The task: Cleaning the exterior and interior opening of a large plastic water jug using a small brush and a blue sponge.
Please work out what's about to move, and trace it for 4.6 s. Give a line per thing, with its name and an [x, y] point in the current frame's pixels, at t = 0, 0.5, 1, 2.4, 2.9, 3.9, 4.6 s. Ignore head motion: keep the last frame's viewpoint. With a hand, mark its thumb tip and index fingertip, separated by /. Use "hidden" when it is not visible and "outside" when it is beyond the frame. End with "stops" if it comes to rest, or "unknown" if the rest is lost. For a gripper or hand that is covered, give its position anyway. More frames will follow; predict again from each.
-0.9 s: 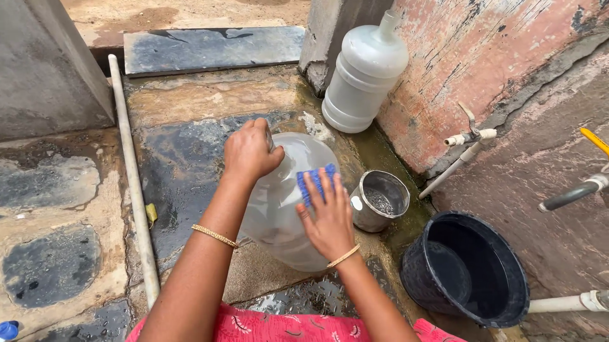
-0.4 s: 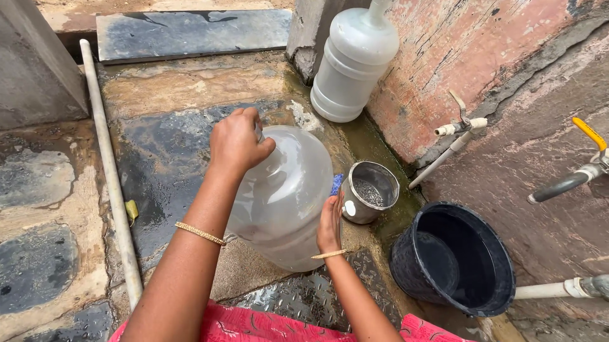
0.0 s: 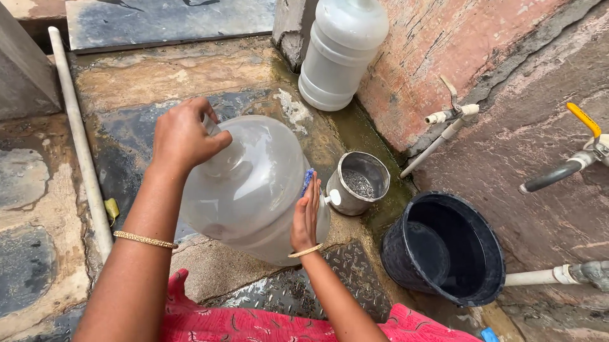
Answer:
large clear plastic water jug with tap: [255, 190] [249, 193] [251, 191] [259, 193] [260, 196] [263, 201] [266, 192]
blue scrubbing sponge: [308, 181] [312, 175] [310, 191] [333, 207] [336, 213] [313, 167] [274, 210]
left hand: [223, 135]/[210, 120] [221, 140]/[211, 124] [221, 133]/[209, 119] [219, 140]/[188, 124] [221, 147]/[188, 118] [235, 142]/[210, 124] [236, 129]/[221, 117]
right hand: [299, 208]/[317, 179] [314, 190]/[318, 175] [303, 202]/[316, 186] [344, 199]/[335, 201] [330, 204]/[332, 200] [315, 184]/[312, 165] [251, 244]/[271, 203]

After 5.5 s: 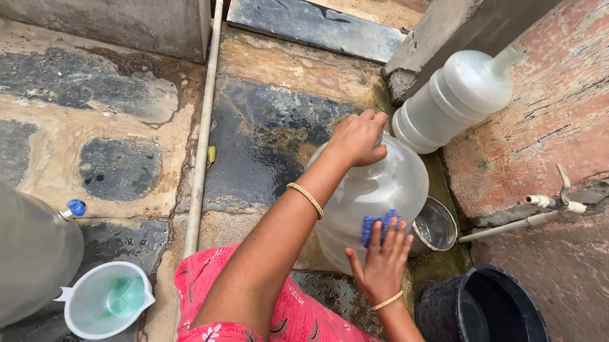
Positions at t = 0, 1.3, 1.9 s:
blue scrubbing sponge: [379, 227] [376, 220] [396, 217]
left hand: [382, 149]/[377, 125] [364, 143]/[354, 122] [355, 143]/[346, 125]
right hand: [348, 250]/[381, 223] [361, 247]/[395, 216] [387, 230]/[403, 214]

